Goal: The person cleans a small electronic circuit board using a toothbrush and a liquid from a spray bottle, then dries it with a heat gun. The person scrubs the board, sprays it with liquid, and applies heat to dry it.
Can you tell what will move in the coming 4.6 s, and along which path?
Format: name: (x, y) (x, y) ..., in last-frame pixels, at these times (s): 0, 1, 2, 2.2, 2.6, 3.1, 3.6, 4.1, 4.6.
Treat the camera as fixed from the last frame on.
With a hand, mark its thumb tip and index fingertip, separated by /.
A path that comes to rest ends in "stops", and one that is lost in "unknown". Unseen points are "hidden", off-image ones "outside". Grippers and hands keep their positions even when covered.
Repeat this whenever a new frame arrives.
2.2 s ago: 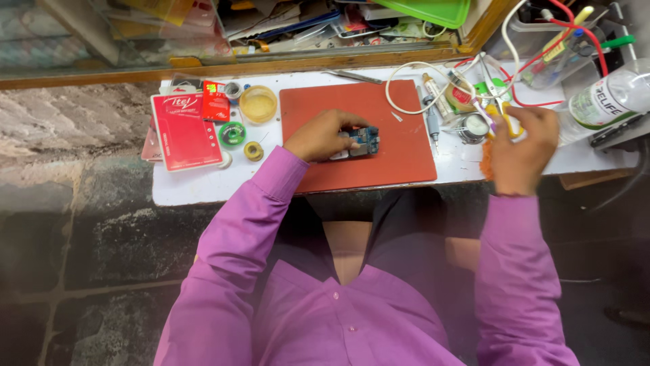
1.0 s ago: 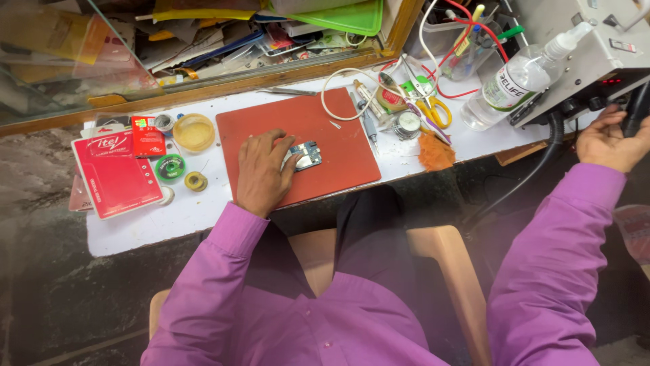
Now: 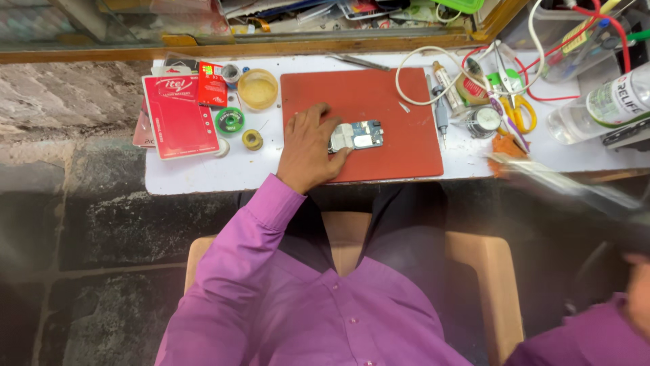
black heat gun with hose: hidden (416, 193) (412, 186) (432, 182) (427, 182) (429, 184) (413, 193) (431, 194) (435, 192)
left hand: (348, 151)/(338, 122) (338, 143)/(342, 116) stops

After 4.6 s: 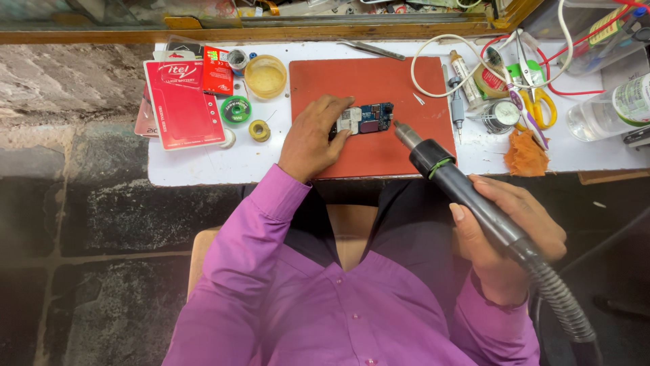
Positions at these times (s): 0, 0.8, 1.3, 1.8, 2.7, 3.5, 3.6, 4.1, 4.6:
black heat gun with hose: (460, 190) (443, 193) (449, 184) (440, 182) (454, 171) (434, 179) (440, 177) (432, 176) (427, 184)
left hand: (347, 133)/(351, 99) (333, 133)/(347, 96) (330, 124)/(336, 88) (329, 126)/(340, 95) stops
right hand: (453, 204)/(477, 184) (438, 210)/(462, 187) (440, 201)/(465, 182) (437, 197)/(463, 175) (447, 186)/(469, 170) (432, 194)/(455, 172) (435, 191)/(459, 170) (431, 192)/(455, 169) (424, 200)/(444, 176)

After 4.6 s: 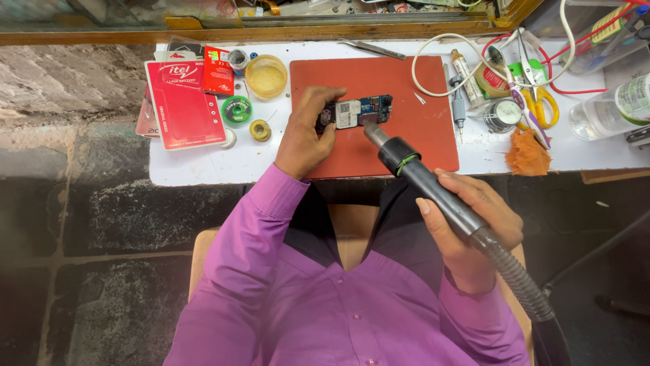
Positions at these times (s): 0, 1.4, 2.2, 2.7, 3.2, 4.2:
black heat gun with hose: (427, 184) (454, 179) (457, 171) (424, 185) (448, 175) (450, 172)
right hand: (423, 200)/(443, 176) (447, 191)/(468, 174) (449, 183)/(471, 168) (420, 197)/(442, 173) (439, 188)/(463, 170) (441, 185)/(466, 168)

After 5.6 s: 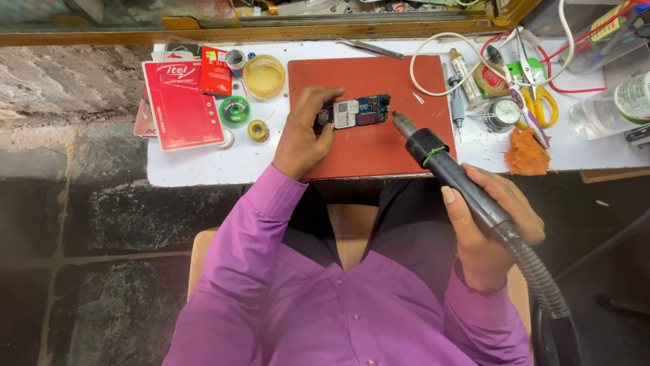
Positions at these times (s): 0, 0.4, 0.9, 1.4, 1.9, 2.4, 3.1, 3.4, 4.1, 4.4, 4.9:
small blue phone circuit board: (352, 112) (352, 112) (351, 111) (349, 110) (363, 100) (356, 98) (350, 101) (356, 100) (356, 101) (356, 106) (359, 109)
black heat gun with hose: (453, 177) (445, 181) (447, 178) (447, 184) (506, 182) (540, 184) (538, 183) (539, 184) (511, 187) (484, 190) (439, 178)
white keypad membrane sheet: hidden hidden hidden hidden hidden (375, 94) (390, 100) (367, 95) (308, 81) stops
left hand: (326, 127)/(340, 91) (326, 127)/(340, 92) (327, 127)/(340, 95) (341, 134)/(345, 100) (352, 106)/(348, 103) (358, 102)/(353, 86) (384, 104)/(377, 104) (372, 76)/(363, 77) (351, 112)/(342, 76) (354, 124)/(353, 88) (353, 130)/(358, 89)
right hand: (447, 188)/(469, 174) (444, 191)/(463, 174) (445, 192)/(465, 175) (447, 195)/(466, 178) (507, 196)/(527, 180) (549, 198)/(568, 184) (546, 199)/(564, 188) (547, 200)/(569, 188) (519, 202)/(538, 181) (489, 205)/(504, 187) (434, 195)/(457, 173)

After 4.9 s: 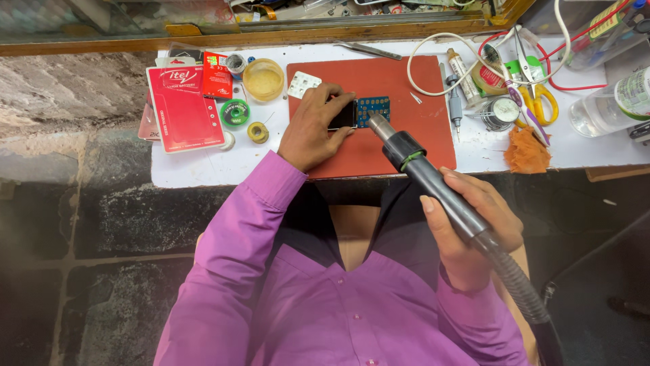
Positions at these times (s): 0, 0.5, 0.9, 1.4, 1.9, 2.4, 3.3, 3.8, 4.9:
black heat gun with hose: (432, 181) (427, 183) (451, 174) (447, 174) (444, 184) (450, 184) (448, 186) (437, 174) (448, 172)
right hand: (427, 198)/(450, 175) (419, 197)/(442, 175) (442, 184)/(464, 169) (440, 186)/(461, 171) (442, 192)/(461, 177) (447, 191)/(466, 177) (441, 195)/(460, 179) (432, 187)/(454, 170) (444, 186)/(467, 171)

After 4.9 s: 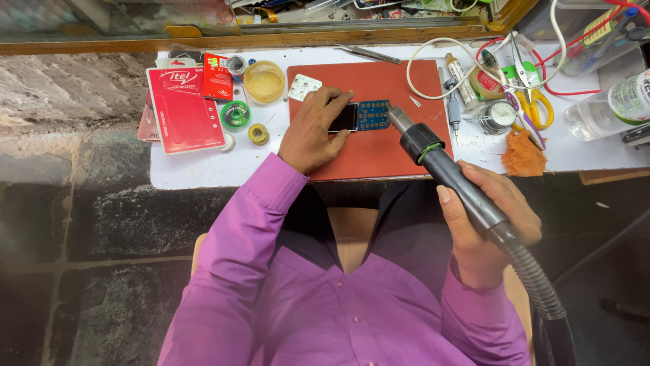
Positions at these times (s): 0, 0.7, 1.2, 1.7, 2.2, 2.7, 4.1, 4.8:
black heat gun with hose: (447, 174) (431, 172) (430, 179) (426, 185) (443, 188) (445, 179) (418, 187) (426, 174)
right hand: (443, 187)/(465, 173) (429, 184)/(450, 167) (428, 191)/(448, 172) (425, 196)/(446, 175) (437, 198)/(456, 181) (441, 191)/(461, 175) (416, 194)/(434, 173) (424, 188)/(445, 169)

